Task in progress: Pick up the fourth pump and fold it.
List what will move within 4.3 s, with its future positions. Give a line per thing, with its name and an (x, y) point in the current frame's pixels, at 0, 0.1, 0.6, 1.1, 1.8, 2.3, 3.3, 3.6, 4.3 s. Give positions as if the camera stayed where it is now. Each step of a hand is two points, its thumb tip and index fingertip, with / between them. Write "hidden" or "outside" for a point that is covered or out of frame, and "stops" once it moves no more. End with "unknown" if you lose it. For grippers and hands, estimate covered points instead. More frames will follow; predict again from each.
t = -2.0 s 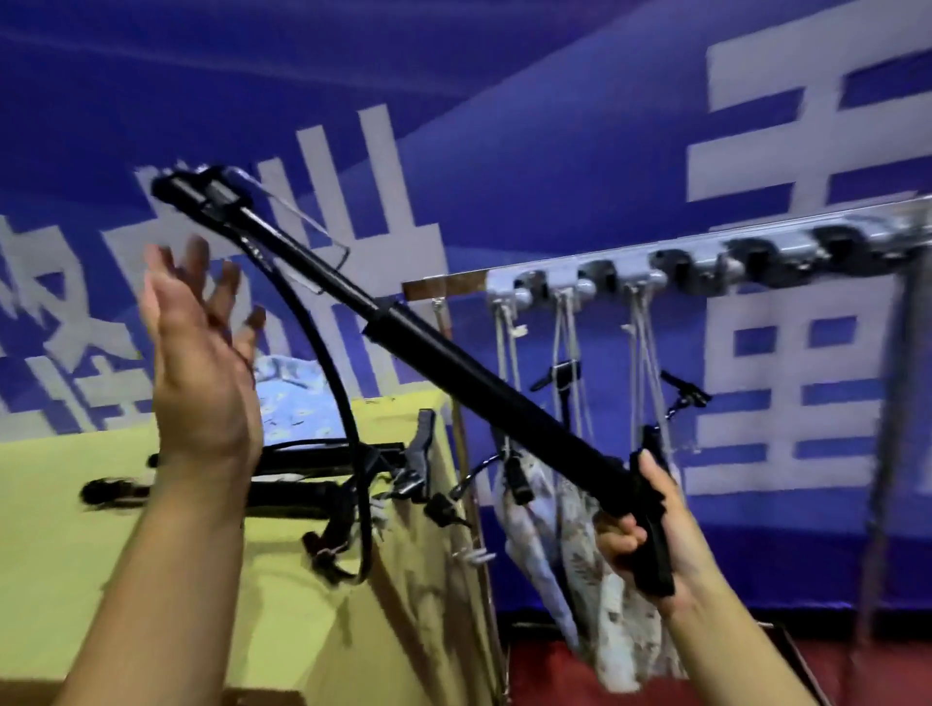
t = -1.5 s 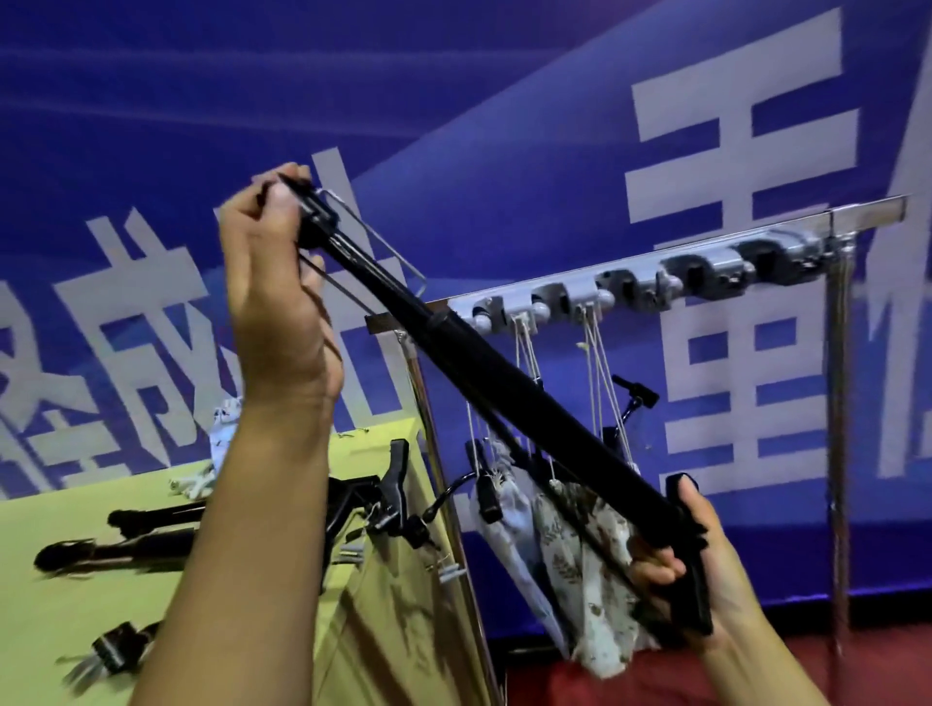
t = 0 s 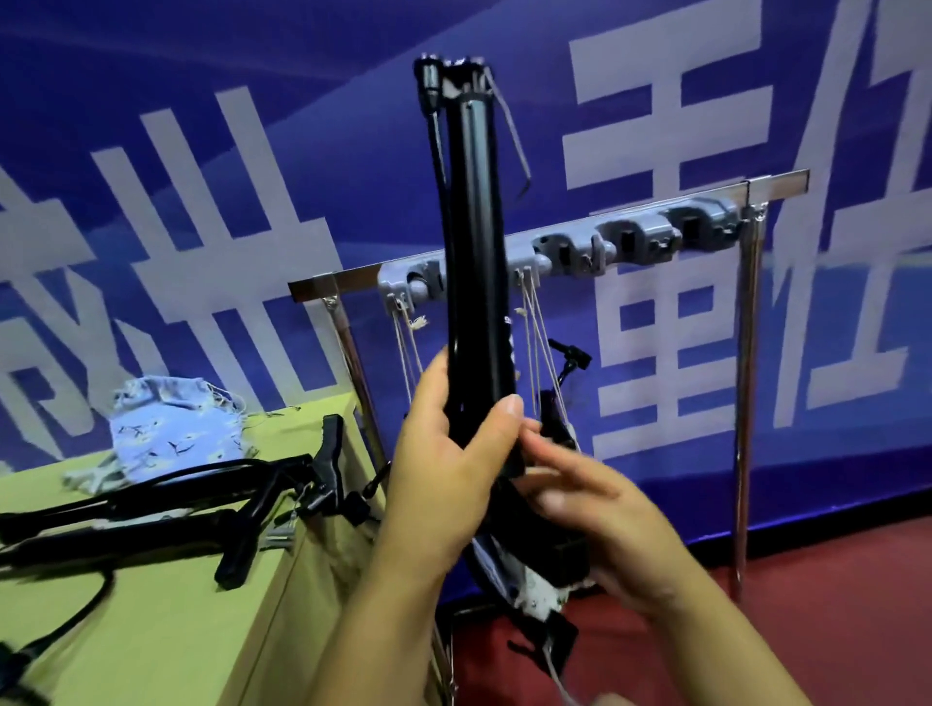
black hand pump with hose: (478, 298) (508, 276) (703, 335) (678, 358) (708, 405) (705, 408) (564, 616) (560, 600) (458, 373)
left hand: (517, 401)/(496, 350) (537, 413)/(517, 345) (511, 459)/(524, 508) (501, 473)/(498, 530) (512, 473)/(485, 531) (515, 479)/(488, 542) (534, 434)/(568, 432) (547, 430)/(578, 454) (262, 396)/(271, 397)
right hand: (525, 522)/(507, 437) (563, 459)/(513, 414) (595, 414)/(549, 418) (537, 431)/(537, 435) (554, 430)/(541, 450) (525, 459)/(507, 453) (496, 587)/(483, 580) (461, 570)/(438, 585) (352, 361)/(363, 377)

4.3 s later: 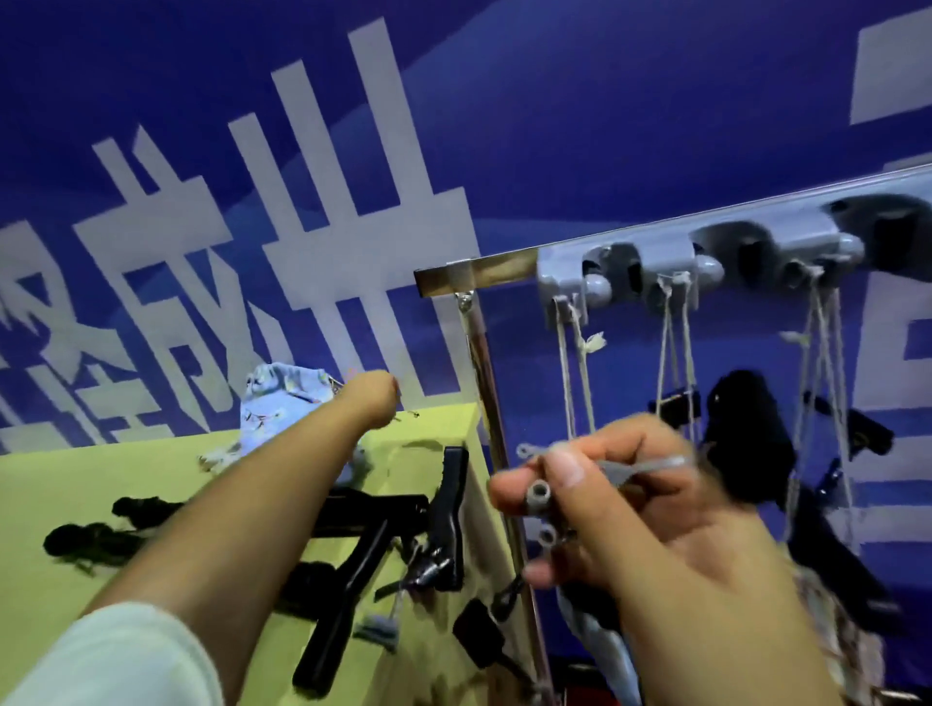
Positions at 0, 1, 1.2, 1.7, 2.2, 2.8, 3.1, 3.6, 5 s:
black hand pump with hose: (801, 539) (654, 443) (679, 483) hidden hidden hidden hidden outside (571, 466)
small metal inflation needle: hidden hidden (350, 334) outside hidden outside outside hidden hidden
left hand: (378, 403)/(388, 403) (393, 378)/(394, 378) (332, 324)/(340, 327) outside unknown
right hand: (521, 450)/(539, 482) (587, 472)/(550, 469) (610, 553)/(554, 498) outside outside outside outside unknown

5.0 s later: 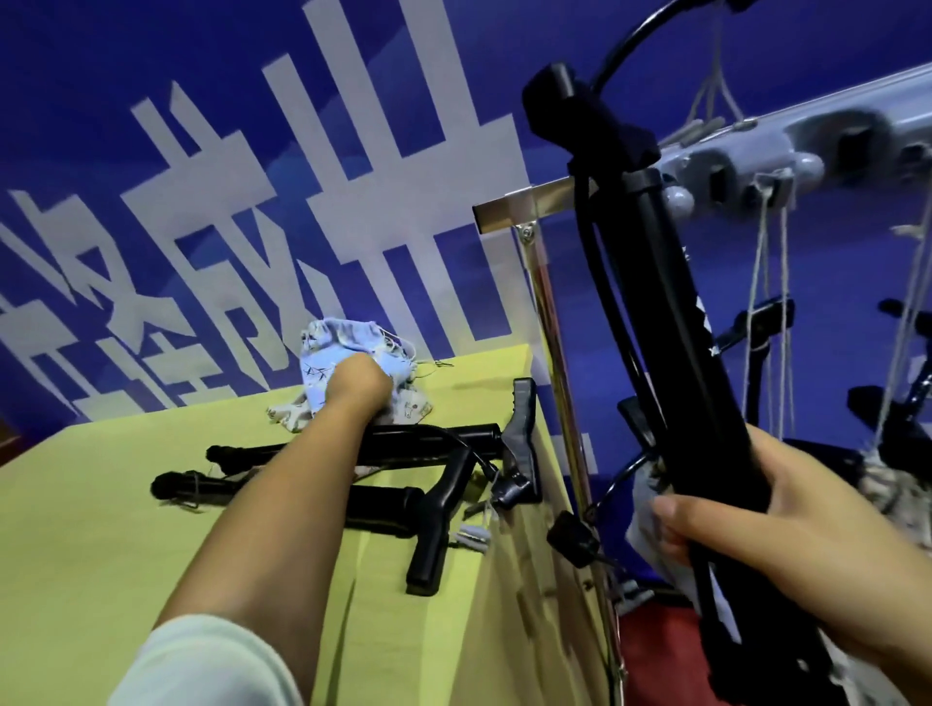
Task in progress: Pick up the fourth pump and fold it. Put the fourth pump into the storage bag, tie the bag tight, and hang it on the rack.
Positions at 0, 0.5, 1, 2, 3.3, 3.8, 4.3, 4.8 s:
black hand pump with hose: (684, 371) (759, 318) hidden hidden hidden hidden hidden hidden
light blue floral drawstring bag: (349, 364) (415, 359) hidden outside outside outside outside outside
right hand: (638, 513)/(661, 476) (694, 608)/(626, 433) unknown

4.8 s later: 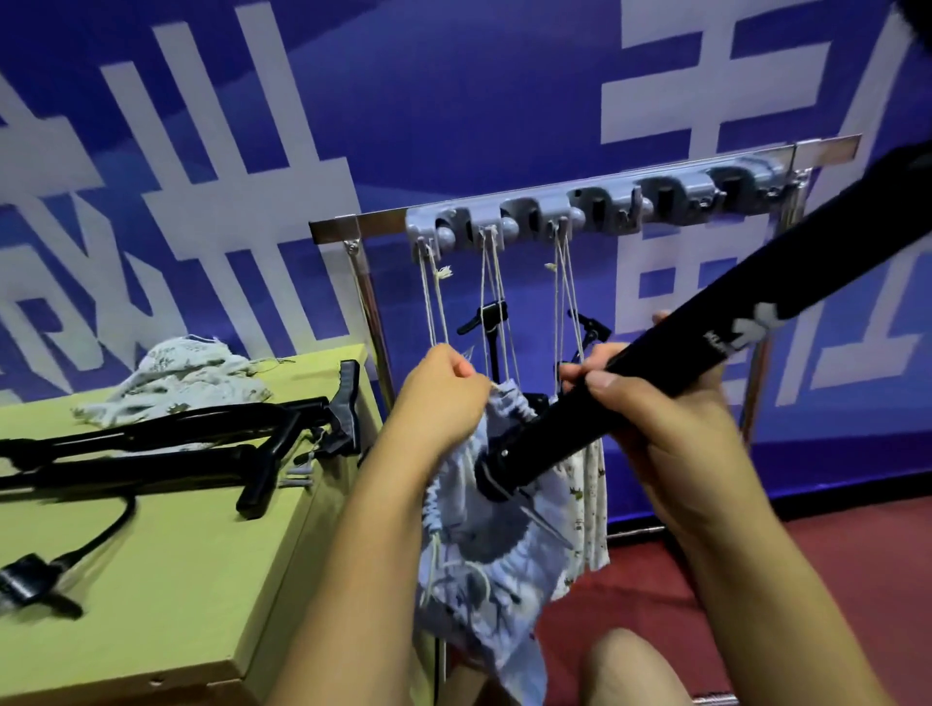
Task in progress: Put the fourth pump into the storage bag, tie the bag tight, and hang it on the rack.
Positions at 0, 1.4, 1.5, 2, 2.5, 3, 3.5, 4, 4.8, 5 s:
black hand pump with hose: (721, 320) (612, 417) (614, 414) (565, 477) (516, 459) (513, 462) (508, 503) (508, 526) (512, 553) (516, 557)
light blue floral drawstring bag: (495, 546) (586, 511) (588, 507) (577, 551) (512, 544) (568, 554) (562, 562) (562, 584) (558, 610) (560, 610)
left hand: (476, 380)/(473, 385) (626, 537)/(544, 510) (635, 542)/(549, 524) (446, 412)/(442, 438) (408, 430)/(411, 356) (515, 423)/(489, 369) (521, 495)/(494, 389) (528, 496)/(511, 405) (527, 520)/(521, 414) (529, 534)/(527, 436)
right hand: (581, 387)/(614, 334) (574, 340)/(583, 364) (582, 334)/(587, 359) (535, 419)/(555, 407) (543, 452)/(557, 450) (552, 378)/(555, 405) (562, 409)/(551, 423) (530, 431)/(529, 446) (512, 452)/(510, 461) (508, 455)/(511, 462)

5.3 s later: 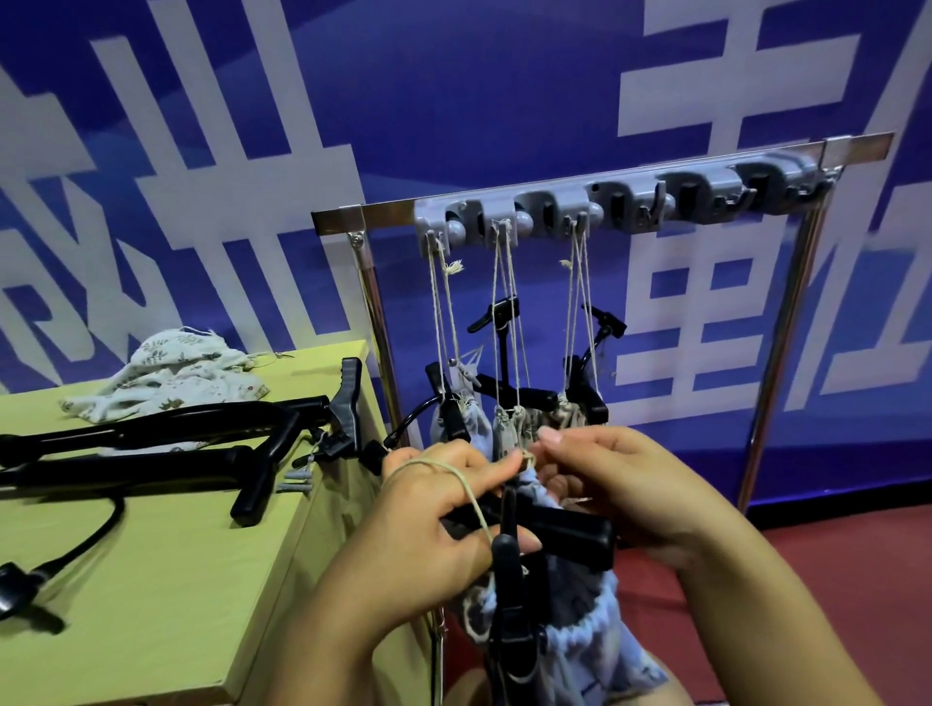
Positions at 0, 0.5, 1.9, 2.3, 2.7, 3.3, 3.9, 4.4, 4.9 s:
black hand pump with hose: (532, 575) (524, 559) (464, 574) (437, 535) (461, 572) (498, 608) (507, 599) (472, 479) (463, 481)
light blue floral drawstring bag: (585, 640) (585, 632) (542, 598) (486, 595) (453, 632) (535, 585) (552, 591) (537, 547) (531, 572)
left hand: (551, 543)/(529, 415) (539, 536)/(521, 464) (400, 463)/(412, 374) (340, 391)/(361, 346) (401, 404)/(421, 365) (489, 467)/(486, 481) (487, 451)/(482, 474) (325, 397)/(352, 386) (323, 391)/(359, 372)
right hand: (528, 444)/(529, 475) (533, 440)/(547, 451) (556, 421)/(552, 432) (573, 464)/(588, 477) (523, 495)/(528, 515) (489, 437)/(490, 470) (503, 434)/(504, 461) (620, 384)/(606, 375) (557, 388)/(624, 299)

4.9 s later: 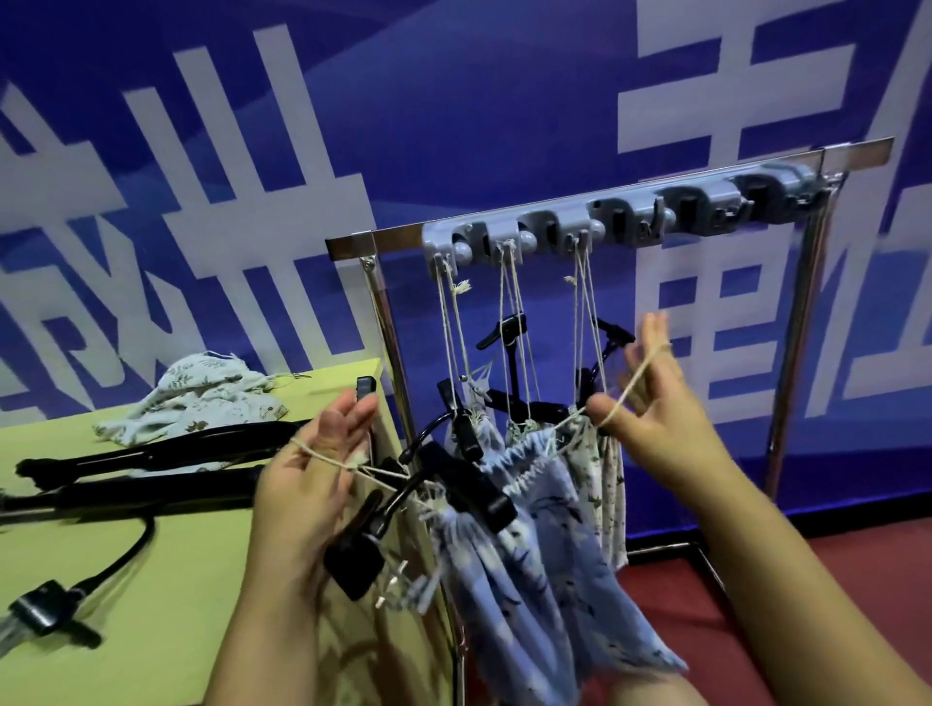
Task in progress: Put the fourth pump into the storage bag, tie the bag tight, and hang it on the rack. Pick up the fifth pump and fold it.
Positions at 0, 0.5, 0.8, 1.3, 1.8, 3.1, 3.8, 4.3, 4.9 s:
black hand pump with hose: (473, 495) (499, 434) (532, 469) (656, 431) (713, 369) hidden hidden hidden (665, 391)
light blue floral drawstring bag: (542, 582) (550, 566) (559, 552) (716, 478) (744, 454) hidden hidden hidden (681, 461)
black hand pump with hose and white logo: (146, 493) (146, 493) (146, 493) (146, 493) (146, 493) (146, 493) outside outside (280, 111)
left hand: (339, 411)/(372, 392) (260, 415)/(286, 418) (317, 336)/(347, 350) (600, 112)/(586, 123) (676, 163)/(676, 192) (294, 539)/(311, 507) (125, 653)/(110, 623) (139, 651)/(134, 631) outside
right hand: (563, 402)/(627, 312) (674, 365)/(698, 341) (728, 252)/(668, 304) (607, 124)/(608, 161) (736, 139)/(763, 128) (395, 422)/(314, 365) (124, 492)/(147, 478) (328, 387)/(324, 390) (536, 398)/(511, 399)

